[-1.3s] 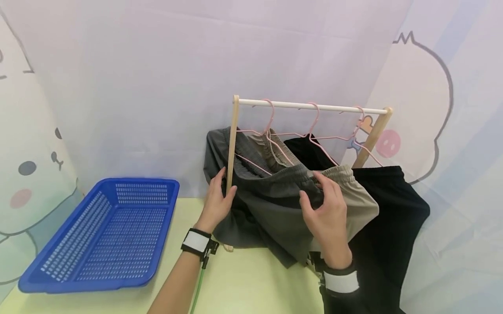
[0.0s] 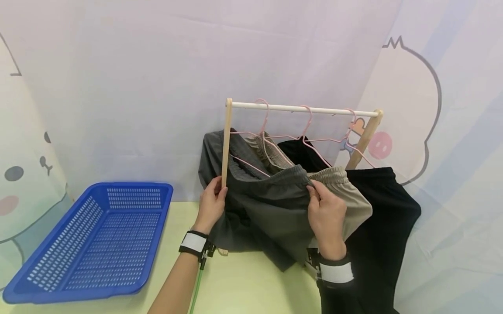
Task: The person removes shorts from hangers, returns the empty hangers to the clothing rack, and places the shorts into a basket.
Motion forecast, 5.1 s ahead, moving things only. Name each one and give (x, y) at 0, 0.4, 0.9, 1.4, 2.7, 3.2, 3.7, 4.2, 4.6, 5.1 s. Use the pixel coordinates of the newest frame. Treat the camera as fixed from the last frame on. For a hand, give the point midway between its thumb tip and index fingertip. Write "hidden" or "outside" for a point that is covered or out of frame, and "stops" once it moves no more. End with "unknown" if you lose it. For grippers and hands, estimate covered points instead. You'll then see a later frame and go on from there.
dark gray shorts: (261, 201) (271, 204) (293, 222) (303, 246) (262, 275) (237, 277) (233, 274) stops
pink wire hanger: (264, 148) (279, 150) (312, 164) (324, 187) (271, 208) (241, 214) (234, 207) stops
left hand: (229, 181) (229, 182) (228, 182) (227, 182) (197, 211) (174, 224) (175, 216) (174, 216) (173, 216) (188, 215)
right hand: (311, 184) (334, 188) (376, 208) (400, 224) (345, 223) (314, 220) (305, 214) (298, 214) stops

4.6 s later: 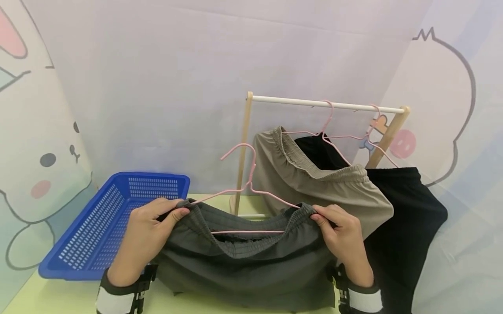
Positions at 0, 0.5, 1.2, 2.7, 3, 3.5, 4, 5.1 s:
dark gray shorts: (244, 264) (247, 265) (239, 264) (229, 262) (227, 260) (227, 260) (223, 260) (218, 262)
pink wire hanger: (248, 202) (250, 203) (234, 204) (217, 204) (214, 203) (214, 203) (211, 202) (211, 201)
left hand: (191, 206) (206, 206) (214, 206) (207, 199) (204, 199) (203, 198) stops
right hand: (313, 211) (316, 213) (301, 217) (295, 215) (304, 213) (307, 213) (313, 214) (297, 249)

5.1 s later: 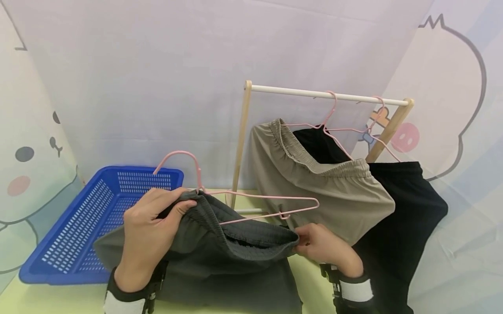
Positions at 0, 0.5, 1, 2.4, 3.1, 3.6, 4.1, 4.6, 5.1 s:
pink wire hanger: (208, 201) (209, 200) (211, 200) (231, 211) (234, 212) (244, 214) (259, 210) (278, 203) (284, 199)
left hand: (196, 197) (197, 198) (200, 198) (222, 209) (224, 211) (225, 211) (225, 211) (221, 208) (212, 204)
right hand: (296, 246) (295, 246) (321, 215) (287, 216) (292, 218) (304, 218) (318, 216) (334, 212) (339, 208)

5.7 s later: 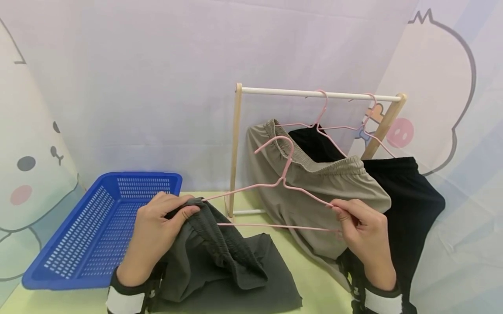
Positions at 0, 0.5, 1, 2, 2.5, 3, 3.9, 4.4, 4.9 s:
dark gray shorts: (215, 263) (216, 263) (215, 263) (215, 263) (213, 262) (219, 265) (236, 277) (241, 281) (242, 276)
pink wire hanger: (281, 196) (284, 195) (292, 195) (302, 198) (325, 195) (331, 192) (344, 184) (346, 184) (353, 185)
left hand: (200, 204) (196, 204) (194, 203) (187, 200) (179, 199) (202, 208) (253, 238) (260, 249) (251, 220)
right hand: (334, 206) (338, 206) (347, 208) (361, 209) (385, 214) (394, 213) (404, 211) (407, 212) (415, 215)

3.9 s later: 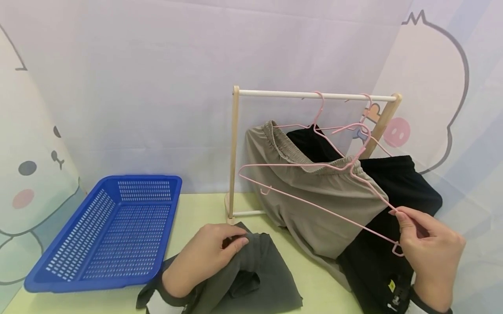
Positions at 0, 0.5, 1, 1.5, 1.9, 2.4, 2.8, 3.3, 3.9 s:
pink wire hanger: (342, 183) (343, 184) (350, 184) (355, 183) (354, 184) (352, 183) (350, 181) (328, 146) (277, 130)
left hand: (252, 238) (260, 249) (250, 220) (235, 166) (239, 159) (238, 161) stops
right hand: (401, 209) (404, 210) (411, 212) (418, 215) (416, 215) (413, 214) (412, 214) (393, 167) (325, 147)

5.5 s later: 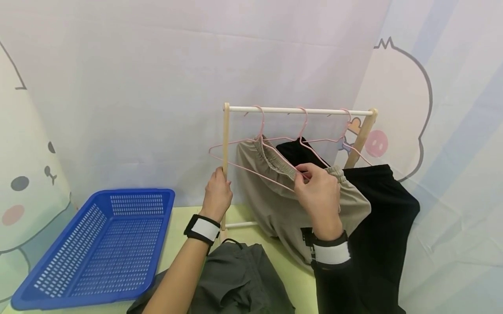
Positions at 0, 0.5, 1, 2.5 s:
left hand: (230, 175) (230, 175) (230, 175) (200, 203)
right hand: (301, 170) (305, 169) (303, 176) (249, 233)

